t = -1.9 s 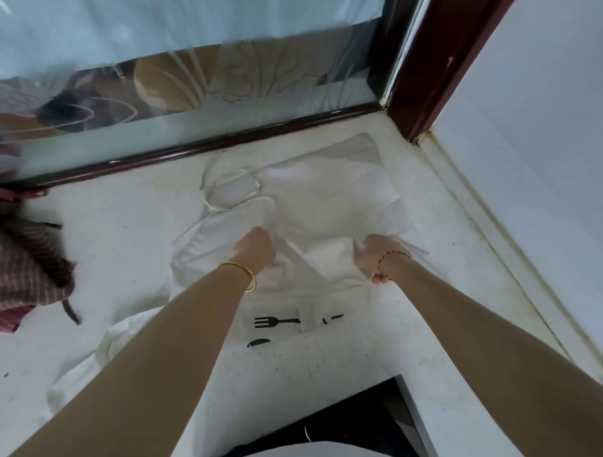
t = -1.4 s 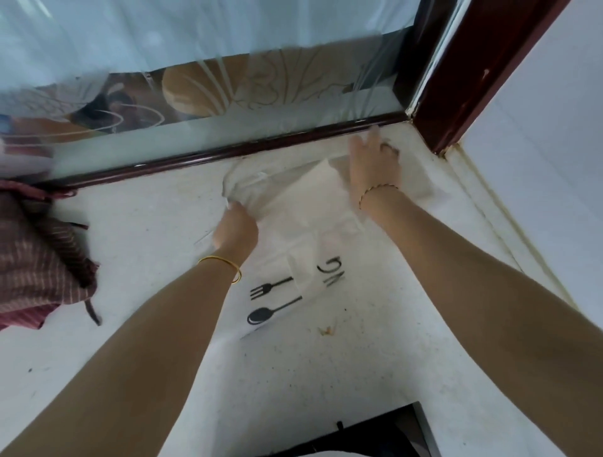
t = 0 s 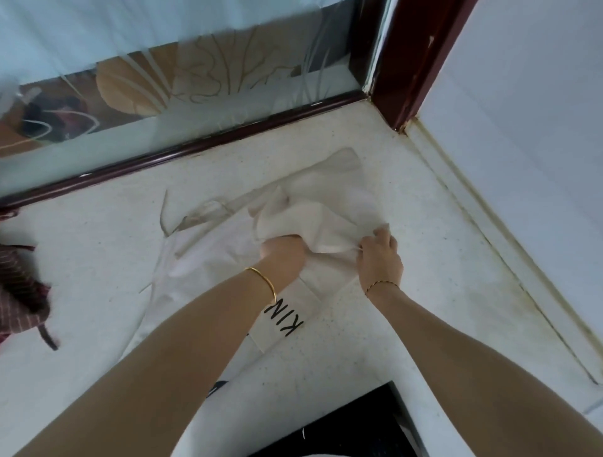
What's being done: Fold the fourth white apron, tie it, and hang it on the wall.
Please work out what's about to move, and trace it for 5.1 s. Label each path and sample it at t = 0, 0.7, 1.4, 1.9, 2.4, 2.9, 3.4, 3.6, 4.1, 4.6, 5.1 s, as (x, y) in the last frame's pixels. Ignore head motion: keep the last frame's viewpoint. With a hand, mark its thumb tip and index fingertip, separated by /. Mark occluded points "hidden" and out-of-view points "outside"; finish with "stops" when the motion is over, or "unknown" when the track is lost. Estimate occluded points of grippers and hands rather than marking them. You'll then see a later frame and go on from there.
white apron with utensil print: (240, 259) (245, 266) (263, 248) (261, 251) (297, 286) (302, 285) (294, 281) (295, 280) (307, 275) (277, 245) (271, 258)
left hand: (292, 263)/(290, 255) (292, 291)/(300, 245) (351, 266)/(342, 209) (343, 275)/(340, 211) (344, 215)/(353, 193) (387, 227)/(390, 217) (376, 221)/(372, 214) (366, 206)/(371, 192) (389, 171)/(399, 156) (386, 217)/(375, 205) (375, 285)/(367, 286)
right hand: (364, 250)/(364, 247) (401, 234)/(405, 224) (415, 249)/(405, 253) (417, 234)/(424, 236) (425, 242)/(413, 238) (432, 224)/(426, 230) (412, 227)/(425, 234) (411, 221)/(425, 230) (421, 240)/(428, 236) (442, 236)/(446, 240) (448, 241)/(452, 242)

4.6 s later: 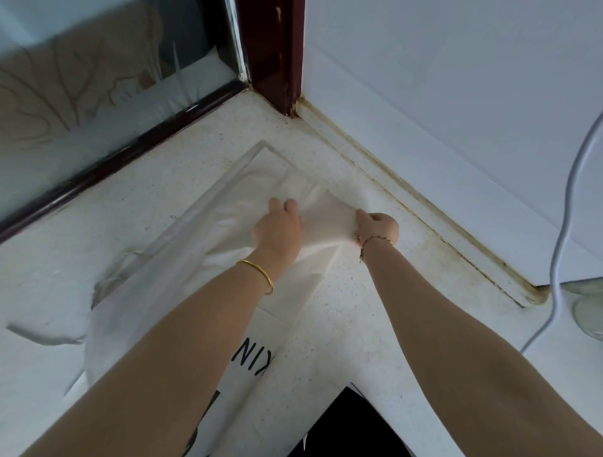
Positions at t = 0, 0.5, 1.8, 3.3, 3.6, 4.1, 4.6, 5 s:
white apron with utensil print: (188, 287) (184, 305) (210, 325) (201, 326) (205, 326) (210, 318) stops
left hand: (298, 217)/(284, 206) (309, 290)/(299, 295) (109, 289)/(93, 288) (2, 270)/outside (134, 297)/(134, 280) (120, 279)/(113, 282) (111, 288)/(81, 281) (111, 302)/(102, 305)
right hand: (360, 217)/(362, 221) (365, 220)/(368, 222) (197, 248)/(190, 254) (183, 248)/(189, 248) (189, 245)/(188, 242) (202, 235)/(199, 230) (171, 254)/(162, 240) (165, 251)/(159, 248)

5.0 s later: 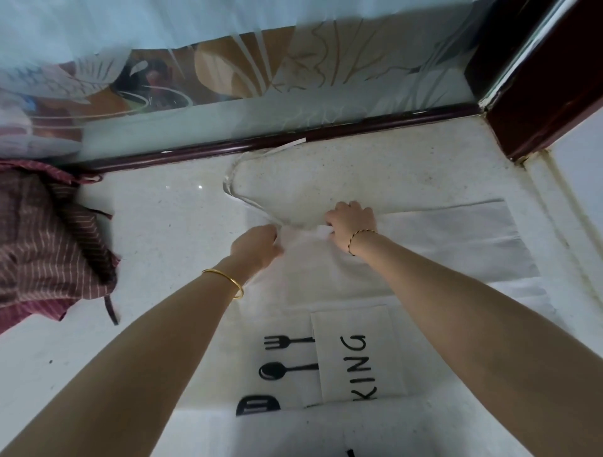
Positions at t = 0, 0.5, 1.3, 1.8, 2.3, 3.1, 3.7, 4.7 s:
white apron with utensil print: (344, 302) (355, 284) (335, 302) (326, 298) (327, 291) (327, 291) (319, 298) (325, 289)
left hand: (280, 244)/(272, 242) (221, 251)/(220, 240) (184, 340)/(173, 351) (154, 356)/(160, 350) (149, 363)/(150, 313) (122, 297)/(116, 293) (184, 283)/(197, 280) (149, 327)/(151, 318)
right hand: (337, 226)/(331, 220) (265, 275)/(261, 261) (225, 327)/(239, 271) (242, 319)/(241, 279) (240, 329)/(238, 274) (225, 356)/(222, 283) (224, 356)/(228, 280) (244, 294)/(240, 276)

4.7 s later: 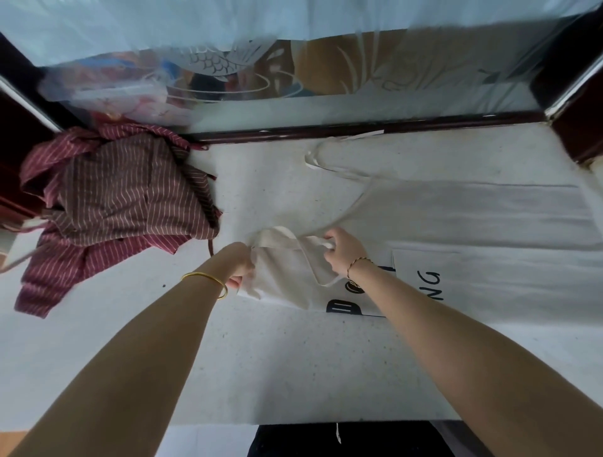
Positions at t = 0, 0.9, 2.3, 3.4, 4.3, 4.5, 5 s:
white apron with utensil print: (405, 250) (409, 251) (435, 258) (443, 250) (408, 219) (407, 220) (419, 213)
left hand: (247, 267)/(245, 262) (252, 253)/(261, 243) (370, 286)/(372, 276) (350, 258)/(361, 264) (343, 203)/(341, 193) (345, 198)/(342, 198) (347, 212)/(345, 202)
right hand: (331, 248)/(325, 234) (346, 259)/(352, 265) (471, 318)/(460, 276) (553, 265)/(541, 275) (475, 190)/(485, 202) (487, 193)/(486, 204) (374, 225)/(371, 205)

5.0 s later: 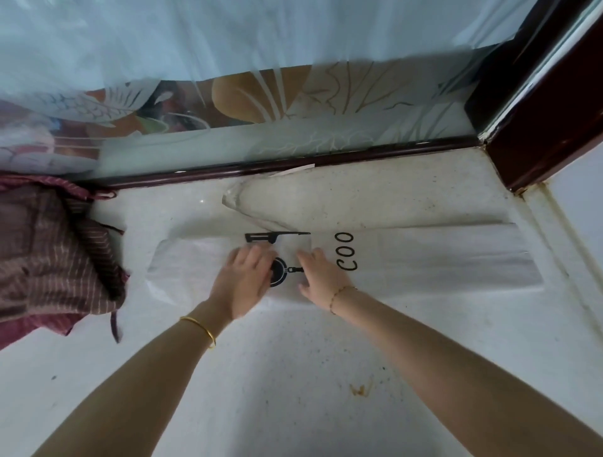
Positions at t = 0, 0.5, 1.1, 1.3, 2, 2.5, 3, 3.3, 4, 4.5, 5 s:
white apron with utensil print: (349, 264) (341, 266) (332, 267) (331, 267) (367, 269) (404, 264) (404, 259) (398, 262) (340, 334) (353, 344) (348, 344)
left hand: (267, 270)/(268, 256) (188, 278)/(173, 253) (190, 278)/(159, 261) (183, 262)/(163, 256) (318, 241)/(312, 206) (307, 276)/(310, 252) (334, 294)/(337, 259) (323, 299)/(329, 260) (313, 316)/(306, 281) (329, 348)/(331, 341) outside/(350, 430)
right hand: (301, 280)/(299, 255) (290, 303)/(291, 245) (236, 301)/(242, 245) (234, 303)/(240, 247) (295, 277)/(291, 275) (359, 270)/(357, 286) (414, 279)/(418, 281) (402, 281)/(404, 262) (367, 333)/(355, 318) (386, 360)/(375, 327) (382, 422)/(382, 413)

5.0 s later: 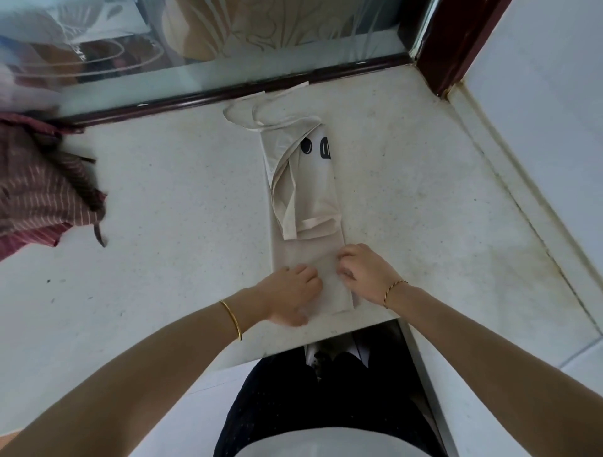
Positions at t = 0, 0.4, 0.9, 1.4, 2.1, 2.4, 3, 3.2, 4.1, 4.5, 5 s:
white apron with utensil print: (305, 217) (306, 217) (308, 218) (308, 212) stops
left hand: (311, 316)/(314, 285) (317, 314)/(313, 293) (309, 311)/(307, 295) (307, 289)/(306, 286) (291, 261)/(283, 267) (287, 259)/(280, 259) (297, 276)/(295, 264) (295, 262)/(294, 259) (280, 270)/(291, 253) (289, 266)/(294, 258) (289, 248)/(284, 239)
right hand: (338, 271)/(340, 270) (337, 279)/(348, 259) (348, 277)/(348, 274) (340, 308)/(342, 283) (341, 251)/(359, 268) (344, 250)/(351, 261) (335, 282)/(345, 261) (345, 257)/(349, 259) (339, 246)/(342, 245) (340, 263)/(343, 255) (347, 236)/(353, 250)

